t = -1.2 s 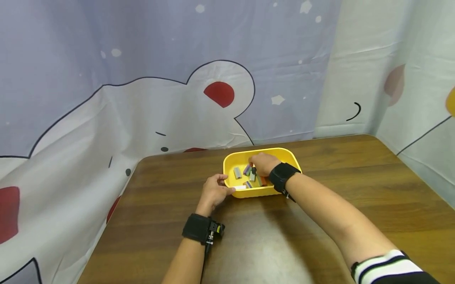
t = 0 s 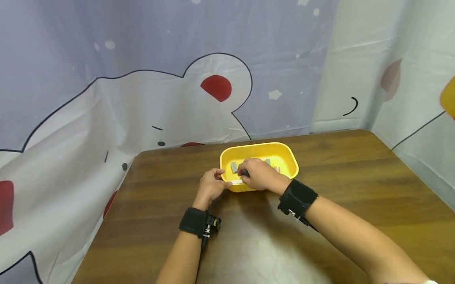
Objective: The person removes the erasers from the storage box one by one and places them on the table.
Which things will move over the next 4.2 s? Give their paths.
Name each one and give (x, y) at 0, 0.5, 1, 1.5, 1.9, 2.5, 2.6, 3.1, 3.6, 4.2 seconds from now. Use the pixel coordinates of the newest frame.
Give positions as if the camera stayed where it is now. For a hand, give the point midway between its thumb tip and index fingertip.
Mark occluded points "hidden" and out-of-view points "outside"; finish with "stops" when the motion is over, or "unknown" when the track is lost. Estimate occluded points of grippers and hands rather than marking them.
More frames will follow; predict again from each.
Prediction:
black eraser: (244, 173) (239, 195) (234, 208) (233, 210) stops
right hand: (238, 177) (231, 197) (229, 209) (230, 212) (231, 213) (231, 213) (231, 213) (231, 203) (244, 172) (258, 162)

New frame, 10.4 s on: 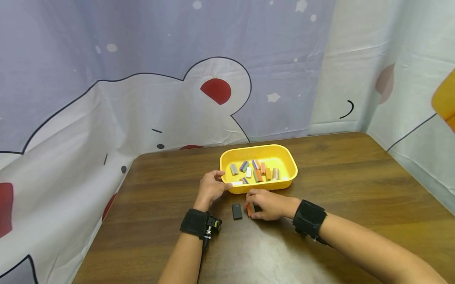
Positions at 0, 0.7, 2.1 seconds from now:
right hand: (245, 212) (247, 187) (273, 176)

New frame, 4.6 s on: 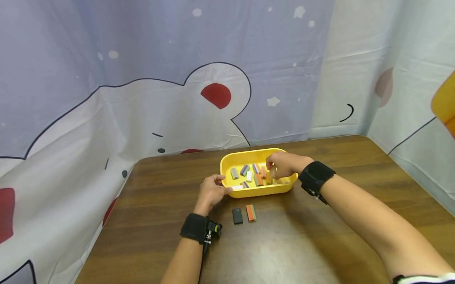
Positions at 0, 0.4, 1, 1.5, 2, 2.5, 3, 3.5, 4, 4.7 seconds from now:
tan eraser: (274, 172) (270, 179) (264, 204) (263, 212) stops
right hand: (271, 173) (268, 183) (262, 205) (260, 213) (260, 213) (260, 213) (259, 214) (258, 213) (255, 193) (257, 170)

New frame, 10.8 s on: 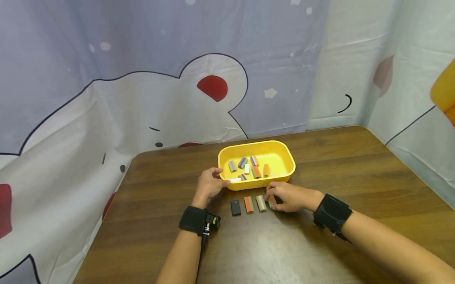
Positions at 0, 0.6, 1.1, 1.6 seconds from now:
right hand: (267, 203) (260, 189) (256, 171) (261, 170)

